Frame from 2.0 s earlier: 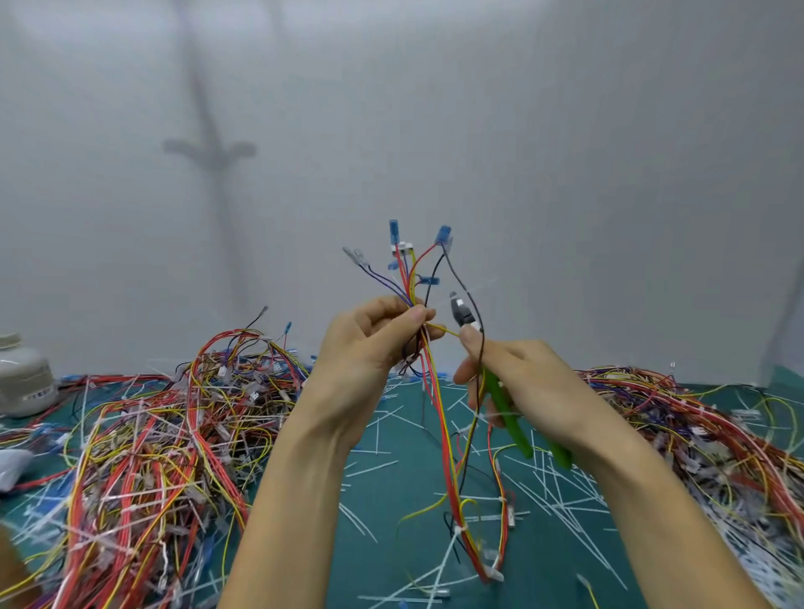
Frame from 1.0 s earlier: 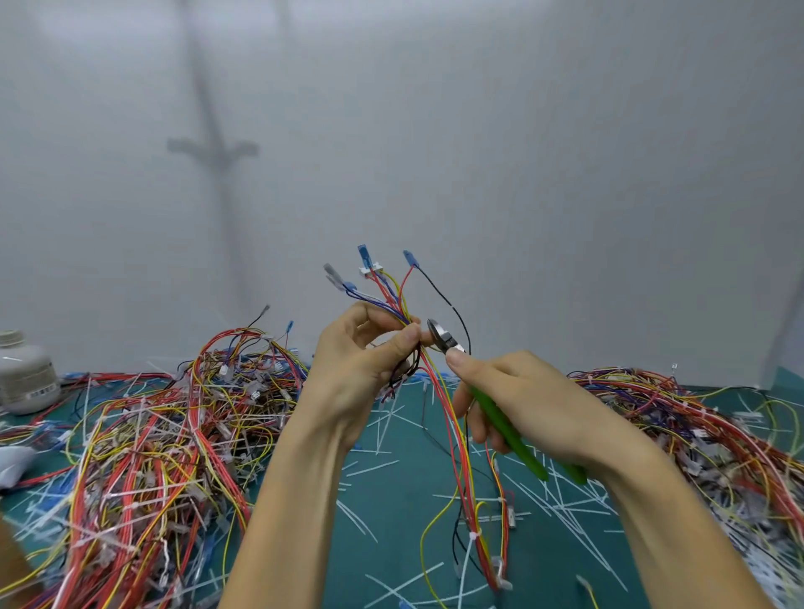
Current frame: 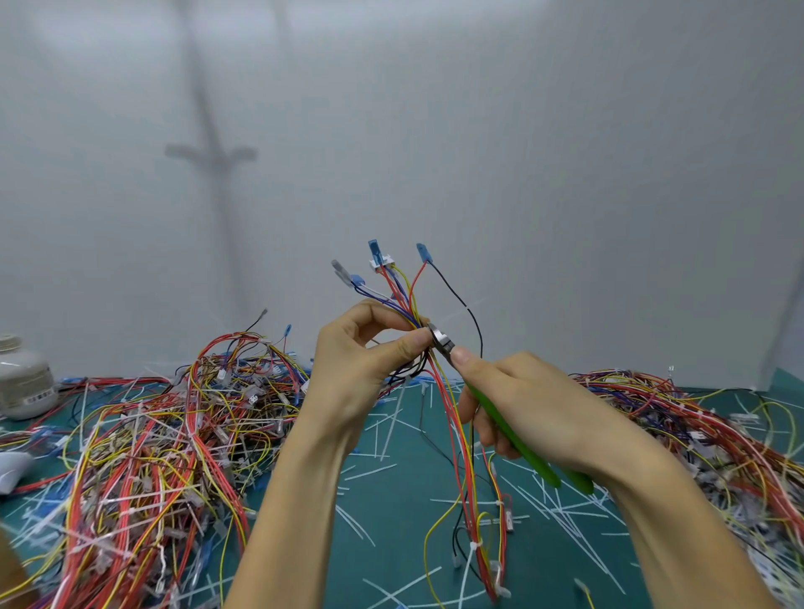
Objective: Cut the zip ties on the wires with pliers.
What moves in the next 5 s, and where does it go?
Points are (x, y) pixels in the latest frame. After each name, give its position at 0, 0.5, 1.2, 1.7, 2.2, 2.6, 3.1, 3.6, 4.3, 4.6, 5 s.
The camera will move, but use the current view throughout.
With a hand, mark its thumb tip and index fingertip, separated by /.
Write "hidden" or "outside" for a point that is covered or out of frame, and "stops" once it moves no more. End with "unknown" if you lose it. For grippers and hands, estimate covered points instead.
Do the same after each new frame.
green-handled cutting pliers: (490, 407) (485, 407) (478, 407) (492, 359) (523, 336) (523, 343) (517, 362) (513, 377) stops
multicolored wire harness: (440, 380) (439, 381) (434, 384) (412, 390) (501, 386) (493, 386) (467, 395) (461, 418) stops
left hand: (429, 334)/(413, 332) (425, 332)/(411, 332) (422, 332)/(406, 333) (419, 322)/(423, 321) (444, 375)/(468, 351) (457, 355)/(451, 344) (443, 356)/(436, 350) (445, 381)/(438, 376) (441, 379)/(432, 372) (441, 377)/(432, 366) (439, 376)/(430, 365)
right hand: (451, 341)/(462, 421) (444, 339)/(458, 419) (443, 340)/(457, 422) (447, 345)/(458, 388) (474, 327)/(465, 354) (478, 329)/(478, 363) (479, 356)/(501, 369) (469, 388)/(477, 375) (469, 382)/(484, 385) (469, 379)/(479, 380) (471, 380)/(478, 381)

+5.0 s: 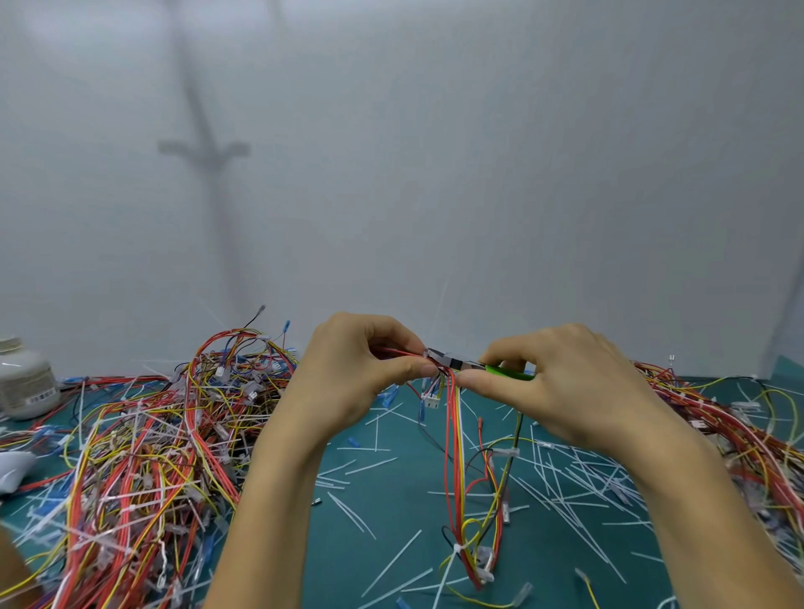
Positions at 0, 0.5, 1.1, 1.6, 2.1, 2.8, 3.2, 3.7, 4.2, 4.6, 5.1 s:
green-handled cutting pliers: (510, 373) (498, 329) (484, 341) (503, 327) (551, 323) (504, 371) (498, 363) (527, 327) (502, 351) (471, 357) (465, 345)
multicolored wire harness: (454, 408) (440, 385) (435, 369) (458, 378) (410, 392) (398, 380) (393, 380) (398, 382) (381, 397) stops
left hand: (436, 368)/(426, 358) (412, 334)/(398, 332) (407, 313)/(394, 313) (448, 323)/(432, 342) (412, 346)/(415, 348) (390, 313)/(393, 323) (390, 311)/(396, 322) (450, 356)/(405, 336) (424, 324)/(378, 322) (426, 317)/(382, 315) (430, 316)/(383, 316)
right hand: (466, 372)/(475, 373) (475, 314)/(498, 354) (420, 343)/(449, 342) (439, 338)/(467, 330) (503, 314)/(506, 323) (465, 386)/(474, 400) (450, 356)/(455, 365) (467, 323)/(481, 318) (483, 291)/(468, 345) (457, 322)/(471, 381) (459, 314)/(472, 374)

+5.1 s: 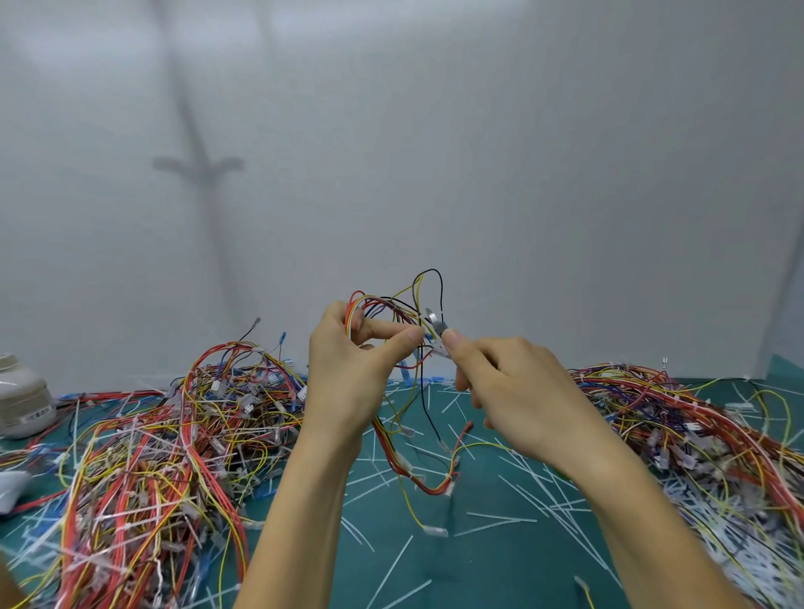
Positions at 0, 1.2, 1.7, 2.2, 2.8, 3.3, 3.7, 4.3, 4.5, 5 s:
green-handled cutting pliers: (457, 354) (487, 364) (438, 382) (473, 356) (482, 388) (470, 393) (468, 397) (480, 373) (501, 353) (502, 348)
multicolored wire harness: (379, 412) (375, 405) (408, 372) (427, 364) (416, 355) (424, 356) (423, 356) (427, 351) (452, 337) (440, 339)
left hand: (422, 326)/(375, 327) (352, 321)/(385, 335) (384, 312)/(388, 295) (412, 317)/(432, 304) (410, 329)/(384, 285) (417, 328)/(395, 288) (416, 330)/(396, 292) (418, 337)/(396, 294) (433, 358)/(402, 289) (458, 373)/(417, 294)
right hand: (449, 324)/(466, 383) (455, 309)/(465, 381) (394, 402)/(410, 391) (429, 340)/(429, 355) (432, 347)/(438, 397) (443, 331)/(447, 403) (436, 328)/(454, 411) (426, 365)/(438, 384) (453, 336)/(451, 352) (445, 338)/(443, 338)

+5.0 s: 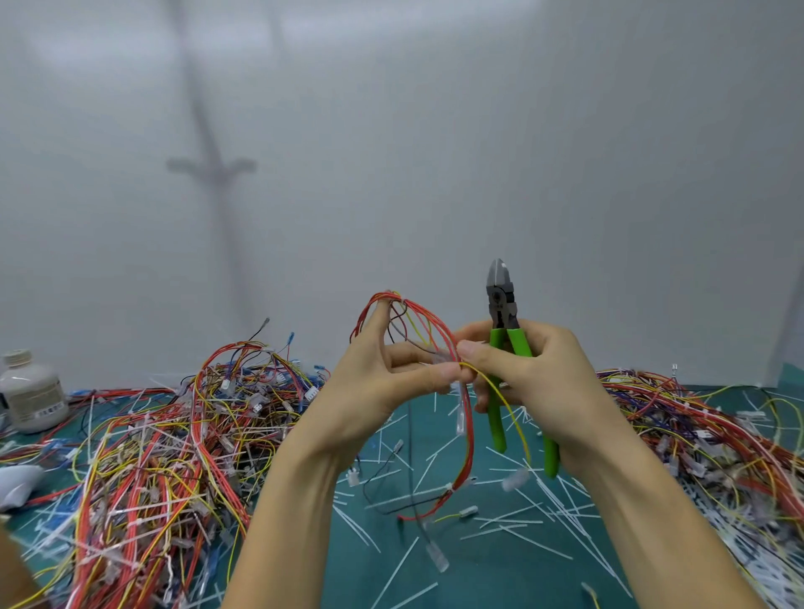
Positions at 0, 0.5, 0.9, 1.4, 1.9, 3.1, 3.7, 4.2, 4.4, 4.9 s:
green-handled cutting pliers: (513, 352) (524, 345) (503, 357) (503, 353) (517, 360) (475, 381) (493, 409) (499, 365) (538, 346) (553, 343)
multicolored wire harness: (450, 342) (437, 331) (436, 329) (434, 324) (399, 331) (412, 331) (406, 329) (435, 327) (466, 296) (477, 289)
left hand: (468, 376)/(427, 297) (434, 338)/(390, 292) (439, 345)/(402, 285) (445, 346)/(405, 281) (409, 335)/(351, 303) (421, 335)/(371, 307) (413, 328)/(359, 304) (380, 328)/(388, 304) (357, 357)/(388, 352) (337, 380)/(389, 374)
right hand: (455, 341)/(453, 341) (457, 358)/(469, 333) (441, 363)/(453, 365) (440, 361)/(456, 363) (502, 282)/(482, 348) (433, 350)/(460, 398) (448, 342)/(461, 401) (450, 359)/(454, 371) (483, 336)/(486, 340) (499, 326)/(499, 329)

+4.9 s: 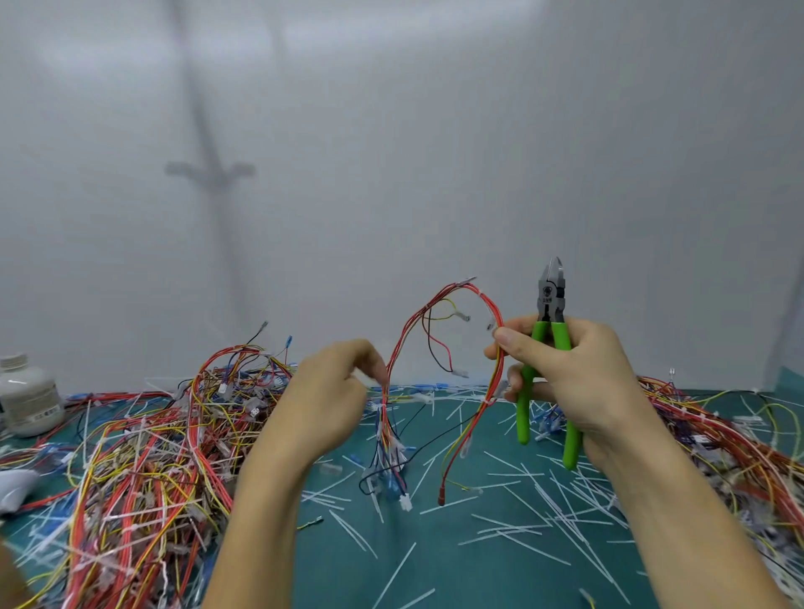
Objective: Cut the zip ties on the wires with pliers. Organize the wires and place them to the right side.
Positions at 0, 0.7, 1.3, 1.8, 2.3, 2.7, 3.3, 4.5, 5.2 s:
green-handled cutting pliers: (550, 348) (539, 354) (519, 365) (501, 436) (482, 421) (479, 421) (487, 403) (476, 497) (541, 491)
multicolored wire harness: (475, 294) (493, 322) (460, 337) (460, 314) (467, 312) (466, 311) (420, 309) (404, 313) (414, 320)
left hand: (335, 384)/(387, 378) (499, 395)/(472, 383) (430, 364)/(441, 347) (416, 352)/(430, 336) (423, 351)/(425, 326) (423, 351)/(425, 326) (388, 351)/(397, 335) (345, 352)/(350, 332) (357, 374)/(365, 344)
right hand: (497, 331)/(497, 334) (487, 324)/(486, 331) (470, 342)/(470, 350) (452, 358)/(479, 434) (458, 349)/(476, 415) (446, 351)/(479, 420) (473, 318)/(472, 396) (434, 432)/(445, 460) (491, 463)/(509, 450)

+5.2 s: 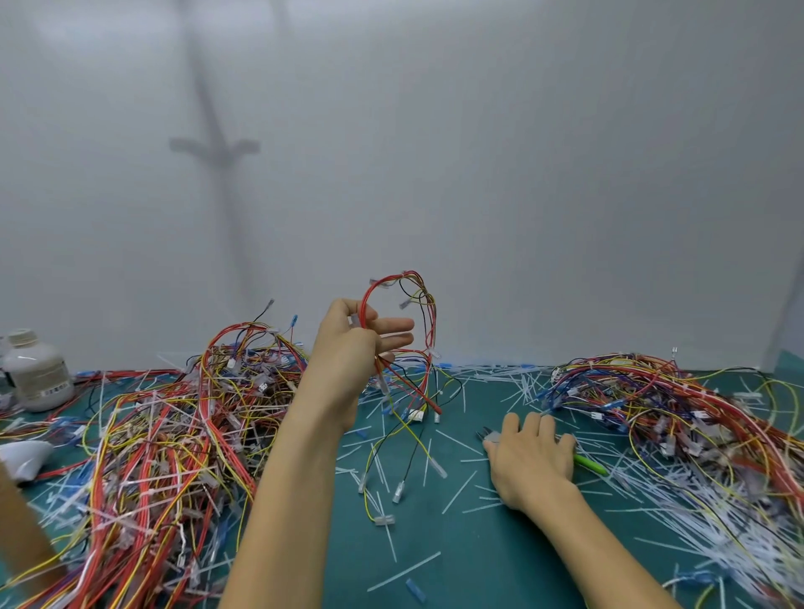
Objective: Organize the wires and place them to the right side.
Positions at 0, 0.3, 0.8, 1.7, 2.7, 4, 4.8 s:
green-handled cutting pliers: (546, 457) (527, 462) stops
multicolored wire harness: (422, 295) (431, 300) (535, 405) (391, 370) (513, 339) (505, 334) (395, 341)
left hand: (366, 347)/(375, 317) (386, 356)/(393, 321) (401, 420)/(467, 442) (397, 318)/(402, 305) (419, 273)/(421, 274) (396, 261)/(393, 281) (390, 292)/(393, 300)
right hand: (494, 438)/(511, 425) (475, 416)/(505, 408) (518, 365)/(494, 350) (457, 385)/(415, 388) (505, 291)/(486, 289) (552, 261)/(519, 252) (483, 352)/(476, 296)

